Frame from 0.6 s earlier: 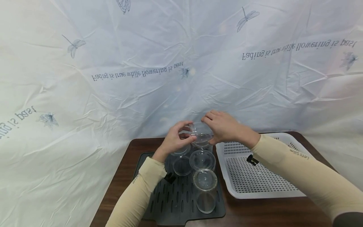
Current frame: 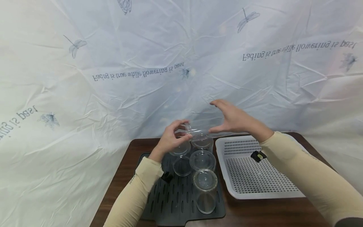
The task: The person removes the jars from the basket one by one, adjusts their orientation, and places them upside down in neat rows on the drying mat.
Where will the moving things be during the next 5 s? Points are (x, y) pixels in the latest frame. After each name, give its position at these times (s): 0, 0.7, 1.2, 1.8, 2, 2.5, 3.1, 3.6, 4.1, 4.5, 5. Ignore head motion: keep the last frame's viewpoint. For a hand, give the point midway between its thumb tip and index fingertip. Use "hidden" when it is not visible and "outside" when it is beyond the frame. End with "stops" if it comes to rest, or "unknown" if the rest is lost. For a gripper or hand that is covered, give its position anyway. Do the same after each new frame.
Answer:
tall clear plastic jar: (211, 126) (210, 124) (210, 123) (210, 125) (210, 125) (210, 126) (211, 127) (207, 132) (203, 134) (201, 138) (196, 145)
right hand: (211, 117) (226, 108) (230, 114) (228, 118) (228, 119) (229, 120) (230, 118) (224, 118) (217, 120) (213, 123) (205, 131)

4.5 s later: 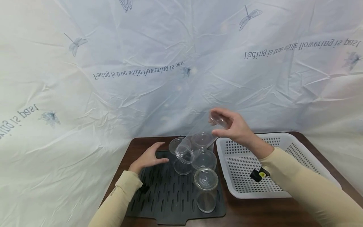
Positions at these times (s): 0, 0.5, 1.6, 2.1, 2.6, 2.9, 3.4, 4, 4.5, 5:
tall clear plastic jar: (201, 137) (197, 145) (189, 153) (184, 159) (182, 164) (182, 167) (181, 170) (182, 173) stops
left hand: (167, 152) (168, 160) (167, 168) (167, 169) unknown
right hand: (214, 122) (206, 130) (190, 140) (182, 149) (179, 155) (177, 158) (177, 161) (177, 164) (176, 168) (176, 168)

